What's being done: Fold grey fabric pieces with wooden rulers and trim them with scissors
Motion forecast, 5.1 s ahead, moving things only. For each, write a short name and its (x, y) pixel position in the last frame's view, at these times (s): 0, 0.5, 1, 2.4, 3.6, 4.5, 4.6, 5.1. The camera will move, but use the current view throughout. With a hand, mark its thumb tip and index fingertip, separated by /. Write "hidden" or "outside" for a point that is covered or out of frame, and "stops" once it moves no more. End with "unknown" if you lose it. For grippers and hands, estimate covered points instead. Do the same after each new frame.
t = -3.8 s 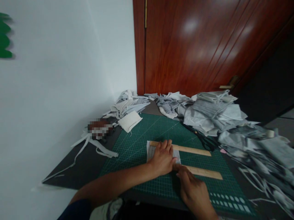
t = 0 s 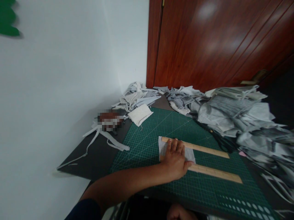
small pink tailor's chalk: hidden (165, 191) (161, 139) (161, 140) (161, 139) hidden hidden hidden

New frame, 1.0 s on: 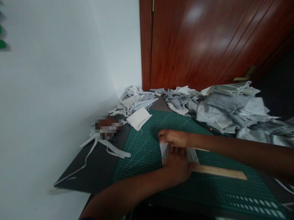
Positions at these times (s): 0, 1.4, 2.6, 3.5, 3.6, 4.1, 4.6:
right hand: (165, 142)/(164, 146) (165, 141)/(165, 146) (164, 141)/(163, 145) (220, 147)/(216, 155) (220, 156)/(221, 167) (206, 164)/(207, 166) (206, 165)/(208, 169)

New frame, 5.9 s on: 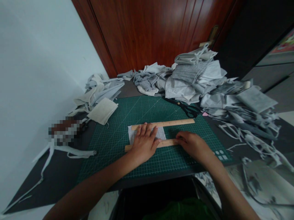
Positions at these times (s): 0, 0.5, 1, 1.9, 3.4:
wide wooden ruler: (163, 144) (162, 144) (162, 143) (162, 143) (167, 150)
right hand: (178, 139)/(177, 142) (177, 139)/(176, 142) (177, 139)/(176, 142) (177, 139)/(176, 141) (187, 154)/(183, 154)

